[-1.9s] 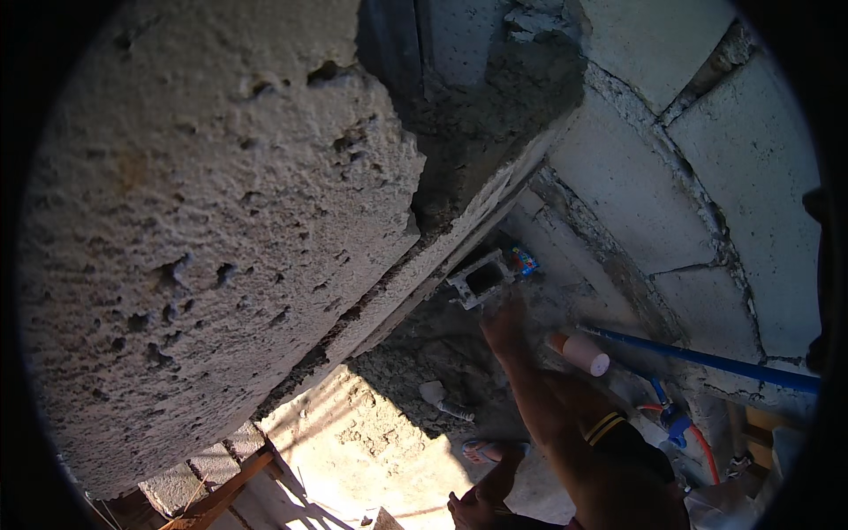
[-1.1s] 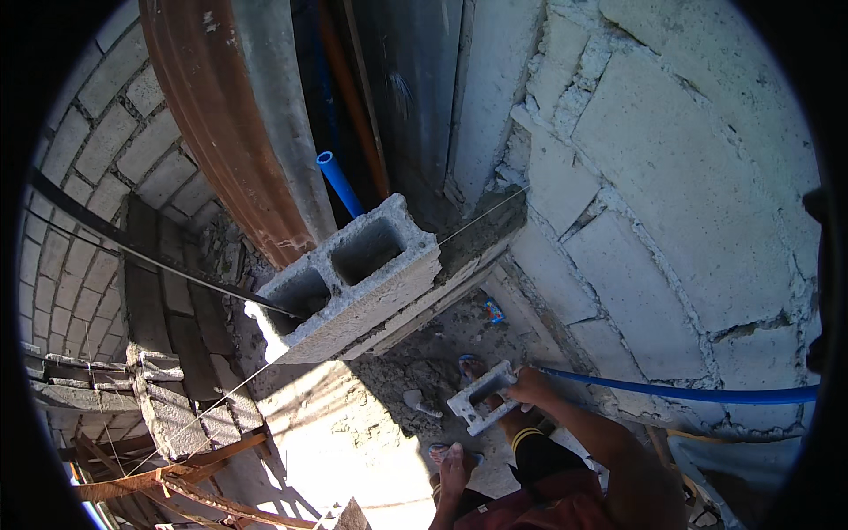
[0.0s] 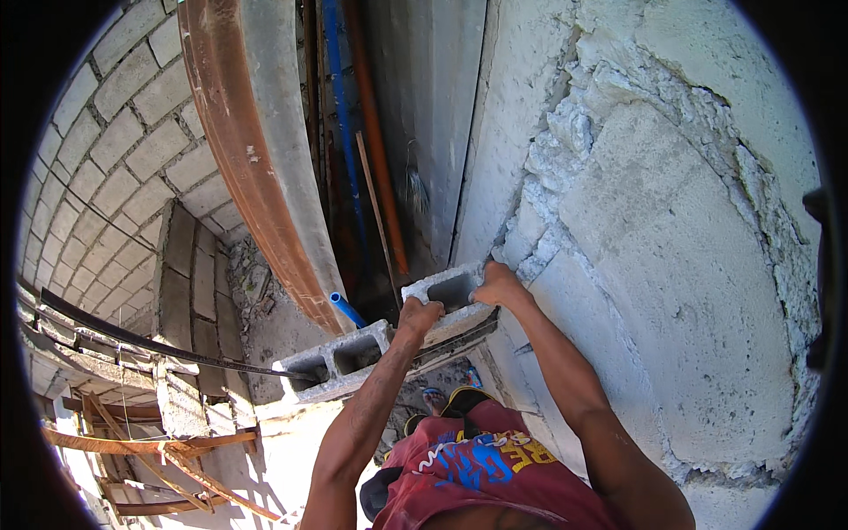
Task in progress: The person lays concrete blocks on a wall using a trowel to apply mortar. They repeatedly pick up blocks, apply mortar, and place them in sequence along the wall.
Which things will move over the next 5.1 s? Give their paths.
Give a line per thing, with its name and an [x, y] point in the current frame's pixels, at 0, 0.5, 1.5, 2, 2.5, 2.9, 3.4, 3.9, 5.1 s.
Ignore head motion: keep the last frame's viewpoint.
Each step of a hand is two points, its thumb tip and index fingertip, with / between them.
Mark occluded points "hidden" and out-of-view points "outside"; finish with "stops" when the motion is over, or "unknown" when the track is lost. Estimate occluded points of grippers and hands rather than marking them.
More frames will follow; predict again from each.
short hollow concrete block: [450, 297] [443, 311] [455, 313] [454, 307] [459, 308] [440, 318] [440, 321] [433, 320] [443, 330]
left hand: [436, 310]/[425, 309] [435, 325]/[422, 326] [450, 327]/[436, 327] [445, 323]/[438, 327] [453, 320]/[434, 326] [432, 329]/[415, 335] [430, 333]/[415, 338] [426, 331]/[412, 339] [416, 329]/[414, 312]
right hand: [479, 295]/[491, 286] [468, 311]/[480, 299] [486, 308]/[492, 299] [486, 303]/[489, 294] [490, 301]/[491, 294] [468, 315]/[476, 306] [466, 317]/[475, 309] [466, 316]/[471, 310] [471, 323]/[464, 292]

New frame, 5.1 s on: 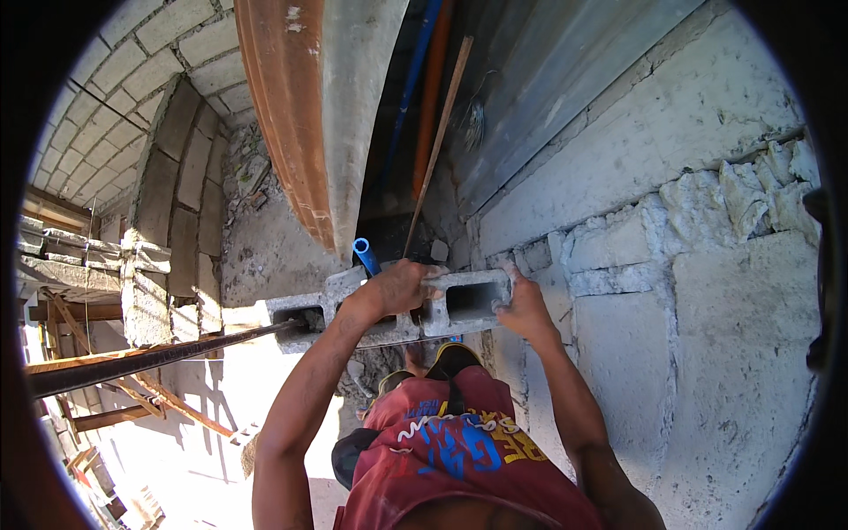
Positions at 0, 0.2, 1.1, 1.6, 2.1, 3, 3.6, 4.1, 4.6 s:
short hollow concrete block: [469, 301] [470, 302] [469, 297] [468, 297] [469, 301] [449, 285] [448, 285] [462, 299] [465, 301]
left hand: [442, 294]/[443, 270] [441, 293]/[443, 276] [435, 284]/[433, 269] [431, 290]/[435, 269] [431, 291]/[436, 271] [430, 281]/[428, 263] [425, 285]/[423, 265] [432, 296]/[424, 272] [433, 295]/[433, 274]
right hand: [501, 301]/[504, 263] [499, 300]/[500, 264] [496, 301]/[500, 265] [507, 257]/[515, 234] [478, 236]/[484, 242] [474, 338]/[467, 334] [461, 312]/[459, 303] [474, 321]/[473, 310] [480, 319]/[476, 310]

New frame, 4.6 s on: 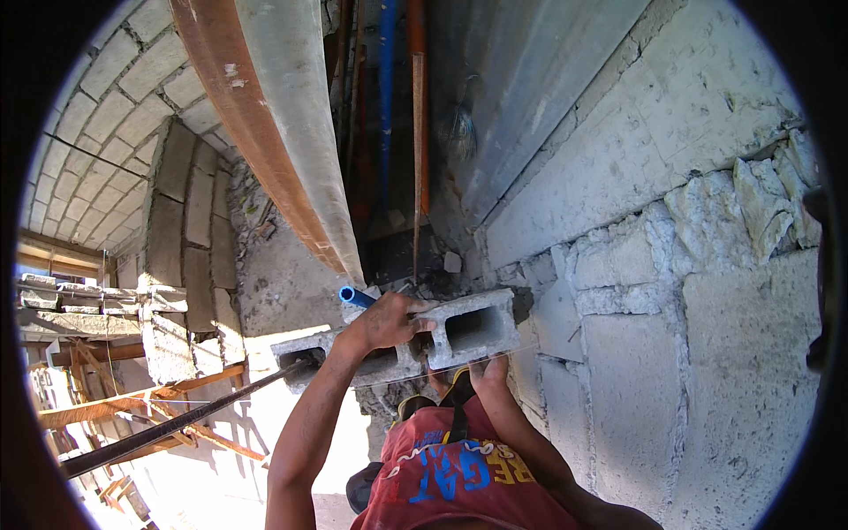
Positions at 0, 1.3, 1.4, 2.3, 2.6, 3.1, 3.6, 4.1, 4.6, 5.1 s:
short hollow concrete block: [472, 327] [477, 324] [478, 324] [489, 320] [489, 320] [489, 320] [489, 320] hidden hidden hidden
pointed masonry trowel: hidden hidden hidden [382, 390] [447, 402] [449, 354] [412, 398] [435, 412] [392, 407] [437, 380]
left hand: [434, 330]/[433, 307] [442, 332]/[441, 304] [444, 330]/[441, 298] [377, 436]/[380, 430] [388, 435]/[390, 429] [382, 433]/[383, 427] [369, 441]/[367, 436] [375, 442]/[376, 439] [368, 441]/[368, 437] [375, 439]/[378, 436]
right hand: [492, 339]/[487, 330] [486, 355]/[481, 353] [481, 363]/[478, 361] [380, 407]/[387, 402] [431, 397]/[447, 390] [416, 355]/[438, 349] [403, 412]/[415, 407] [427, 425]/[434, 424] [389, 417]/[393, 408] [432, 392]/[435, 396]

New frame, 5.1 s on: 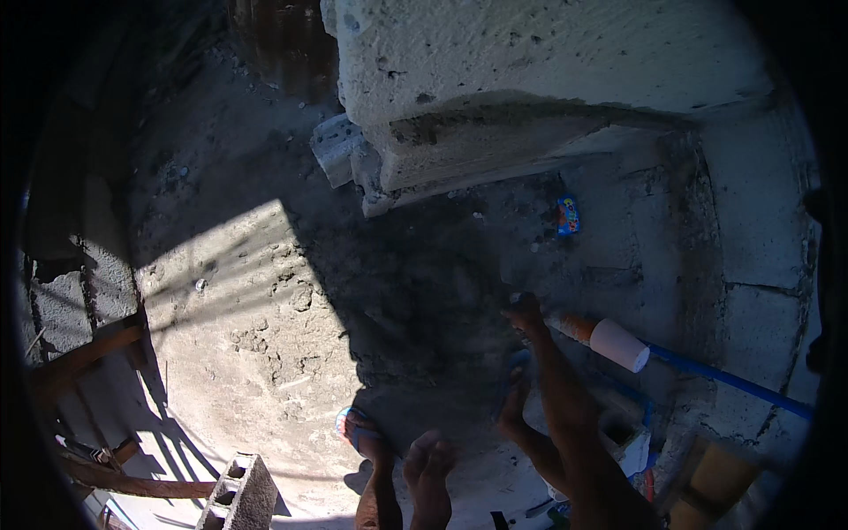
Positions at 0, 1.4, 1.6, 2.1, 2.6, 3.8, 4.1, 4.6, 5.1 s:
pointed masonry trowel: [501, 294] [472, 413] [428, 376] [340, 332] [426, 328] [481, 393] [429, 382] [454, 362] [460, 392]
left hand: [436, 451]/[435, 440] [421, 445]/[416, 437] [413, 444]/[407, 433] [366, 481]/[358, 471] [381, 473]/[374, 462] [399, 457]/[395, 445] [392, 455]/[383, 443] [381, 462]/[372, 448] [390, 454]/[383, 441]
right hand: [495, 318]/[502, 324] [449, 429]/[451, 423] [420, 403]/[428, 402] [361, 383]/[362, 374] [424, 381]/[428, 364] [468, 423]/[469, 410] [424, 406]/[423, 398] [439, 400]/[451, 388] [452, 411]/[454, 417]

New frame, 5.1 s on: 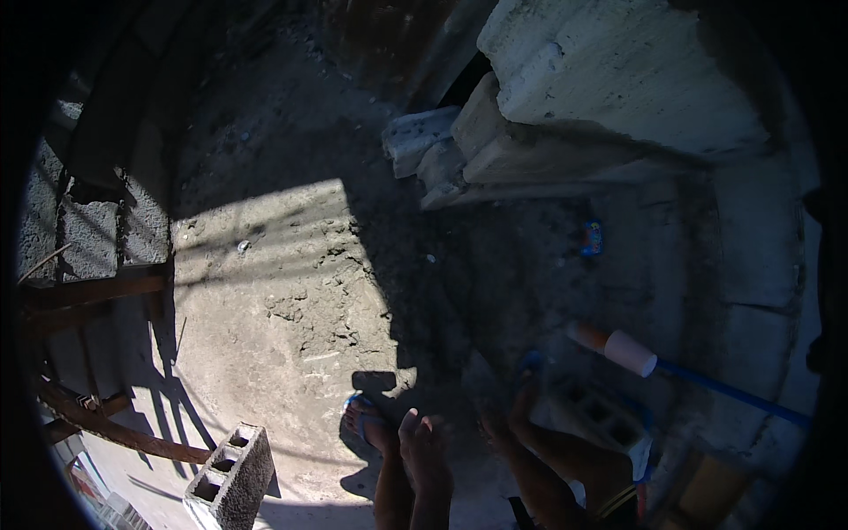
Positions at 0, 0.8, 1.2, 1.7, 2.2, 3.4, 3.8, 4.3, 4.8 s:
pointed masonry trowel: [480, 387] [554, 448] hidden hidden hidden [801, 191] [779, 199] [782, 179] [785, 180]
left hand: [422, 425]/[414, 415] [451, 417]/[450, 406] unknown
right hand: [470, 404]/[470, 411] [572, 464]/[576, 459] unknown

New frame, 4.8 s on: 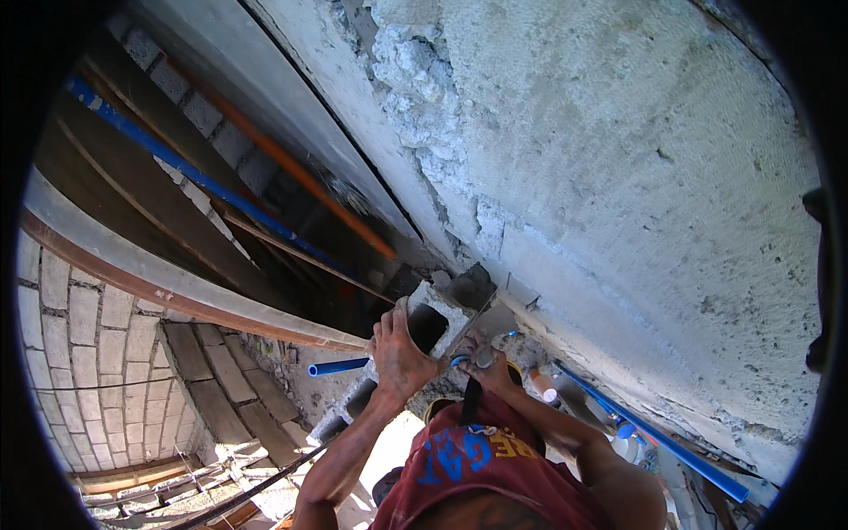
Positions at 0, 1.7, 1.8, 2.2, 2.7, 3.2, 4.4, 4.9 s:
pointed masonry trowel: [493, 329] [485, 348] [486, 347] [487, 342] [486, 346] [490, 343] [497, 341] [503, 342]
left hand: [440, 360]/[401, 299] [415, 321]/[411, 302] [414, 321]/[411, 304] [419, 311]/[415, 294] [417, 313]/[412, 297] [424, 312]/[415, 298] [425, 310]/[420, 295] [428, 311]/[425, 298]
right hand: [462, 365]/[469, 358] [449, 355]/[453, 350] [450, 356]/[454, 351] [454, 347]/[455, 343] [453, 349]/[454, 344] [461, 347]/[458, 341] [464, 347]/[462, 348] [475, 352]/[468, 348]

